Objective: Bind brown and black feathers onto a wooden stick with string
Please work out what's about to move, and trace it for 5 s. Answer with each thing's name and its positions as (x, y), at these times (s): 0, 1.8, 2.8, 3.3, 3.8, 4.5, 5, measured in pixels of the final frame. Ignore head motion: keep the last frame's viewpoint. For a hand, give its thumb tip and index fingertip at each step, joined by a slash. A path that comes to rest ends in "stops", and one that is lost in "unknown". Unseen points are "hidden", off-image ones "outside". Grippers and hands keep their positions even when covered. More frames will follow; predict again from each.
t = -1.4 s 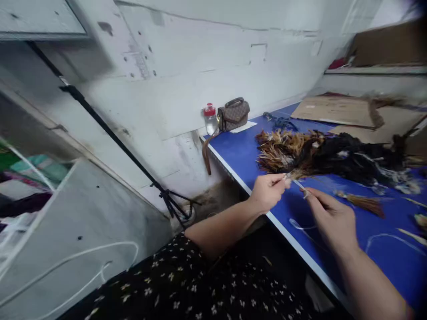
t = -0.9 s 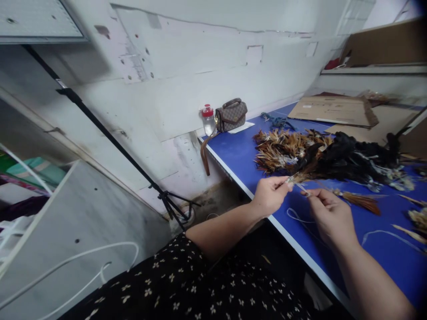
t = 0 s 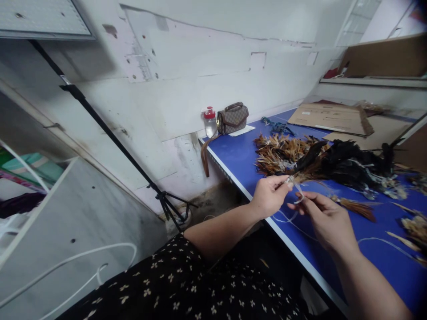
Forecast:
wooden stick with brown and black feathers: (298, 177) (305, 185) (309, 189) (310, 190) (311, 192) (316, 197) (314, 197)
white string: (294, 218) (301, 230) (304, 228) (305, 229) (306, 234) (310, 236) (310, 236)
left hand: (295, 184)/(297, 181) (302, 192)/(302, 188) (315, 199)/(302, 182) (313, 200)/(309, 196) (309, 197)/(306, 207) (319, 207)/(312, 212) (315, 205)/(309, 211)
right hand: (297, 195)/(296, 196) (305, 197)/(302, 199) (306, 203)/(304, 197) (308, 204)/(305, 197) (305, 200)/(304, 200) (308, 201)/(310, 207) unknown

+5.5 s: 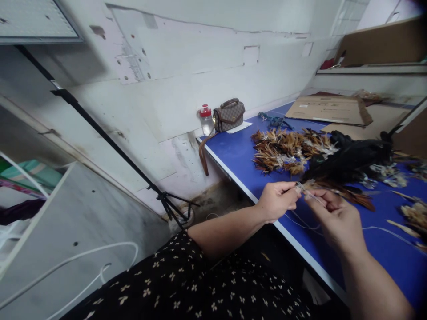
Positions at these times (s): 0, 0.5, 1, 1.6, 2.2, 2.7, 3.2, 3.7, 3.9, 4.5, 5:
wooden stick with brown and black feathers: (308, 184) (307, 185) (309, 186) (308, 186) (313, 190) (319, 186) (314, 187) (314, 188) (316, 188) (313, 190) (308, 191)
white string: (308, 228) (305, 226) (307, 232) (306, 231) (308, 235) (306, 234) (305, 234) (302, 235) (304, 234) stops
left hand: (310, 190)/(302, 197) (309, 190)/(302, 196) (310, 192)/(306, 196) (308, 187)/(304, 196) (316, 191)/(310, 190) (320, 189)/(313, 198) (323, 193)/(312, 198) (308, 192)/(311, 192) (317, 192)/(316, 192) (310, 195)/(308, 193) (309, 199)/(301, 199)
right hand: (303, 194)/(303, 194) (301, 195)/(300, 196) (305, 193)/(306, 196) (306, 194)/(306, 192) (307, 196)/(307, 199) (311, 193)/(310, 197) (310, 194)/(308, 195) (309, 194)/(305, 197) (312, 194)/(309, 196) (309, 195)/(308, 199) (303, 197)/(302, 200)

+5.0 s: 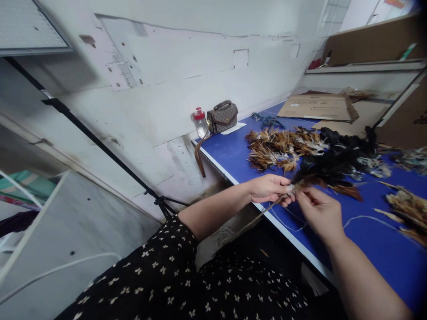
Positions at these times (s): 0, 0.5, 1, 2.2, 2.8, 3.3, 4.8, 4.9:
left hand: (300, 193)/(294, 193) (291, 189)/(286, 193) (291, 188)/(287, 193) (303, 181)/(292, 192) (310, 191)/(295, 195) (308, 190)/(290, 194) (295, 197)/(291, 182) (293, 199)/(293, 180)

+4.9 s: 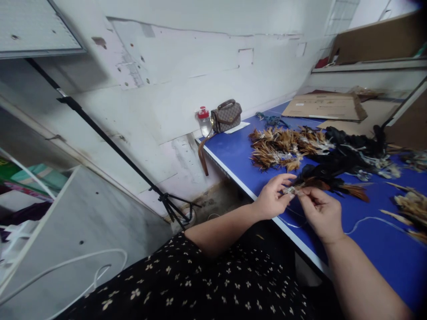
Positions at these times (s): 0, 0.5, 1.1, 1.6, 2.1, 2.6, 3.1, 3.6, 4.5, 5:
wooden stick with brown and black feathers: (298, 187) (301, 187) (298, 187) (294, 187) (298, 184) (303, 182) (305, 178) (306, 179) (314, 180) (309, 179)
left hand: (295, 197)/(296, 178) (303, 191)/(295, 191) (295, 181)/(288, 186) (286, 181)/(285, 185) (292, 179)/(287, 181) (304, 189)/(292, 194) (305, 190)/(297, 194) (306, 188)/(299, 194) (308, 190)/(304, 196) (306, 189)/(297, 195)
right hand: (297, 192)/(296, 195) (299, 192)/(299, 200) (293, 193)/(296, 201) (294, 192)/(294, 199) (295, 190)/(294, 194) (299, 188)/(298, 187) (301, 186)/(304, 192) (304, 183)/(308, 198) (309, 182)/(328, 200) (306, 183)/(319, 200)

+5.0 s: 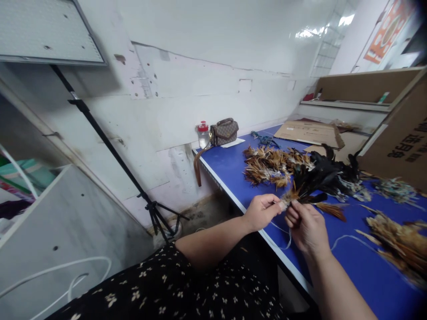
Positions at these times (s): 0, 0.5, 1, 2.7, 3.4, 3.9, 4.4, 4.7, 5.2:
wooden stick with brown and black feathers: (294, 196) (297, 200) (293, 197) (290, 202) (290, 202) (289, 202) (285, 197) (283, 194) (285, 193)
left hand: (291, 205)/(283, 210) (294, 209)/(284, 214) (293, 207)/(280, 216) (284, 211)/(285, 200) (281, 205)/(282, 209) (276, 205)/(276, 210) (279, 208)/(280, 213) (276, 201)/(273, 209) (282, 198)/(277, 205)
right hand: (290, 199)/(301, 216) (290, 200)/(302, 216) (293, 201)/(305, 219) (288, 199)/(286, 205) (287, 200)/(292, 217) (286, 201)/(289, 212) unknown

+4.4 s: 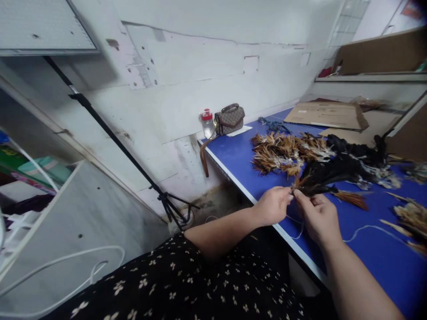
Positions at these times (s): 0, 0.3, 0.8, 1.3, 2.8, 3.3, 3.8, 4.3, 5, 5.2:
wooden stick with brown and black feathers: (299, 187) (297, 183) (299, 182) (303, 182) (310, 188) (308, 187) (309, 186) (308, 183) (312, 179) (312, 180)
white string: (300, 233) (301, 233) (301, 231) (301, 232) hidden (304, 232) (305, 232) (305, 234) stops
left hand: (291, 198)/(293, 203) (289, 190)/(285, 199) (295, 188)/(289, 195) (306, 187)/(298, 190) (306, 197)/(304, 196) (304, 195)/(305, 194) (306, 192)/(304, 192) (302, 189)/(302, 189) (305, 188)/(306, 187) (308, 189)/(306, 180)

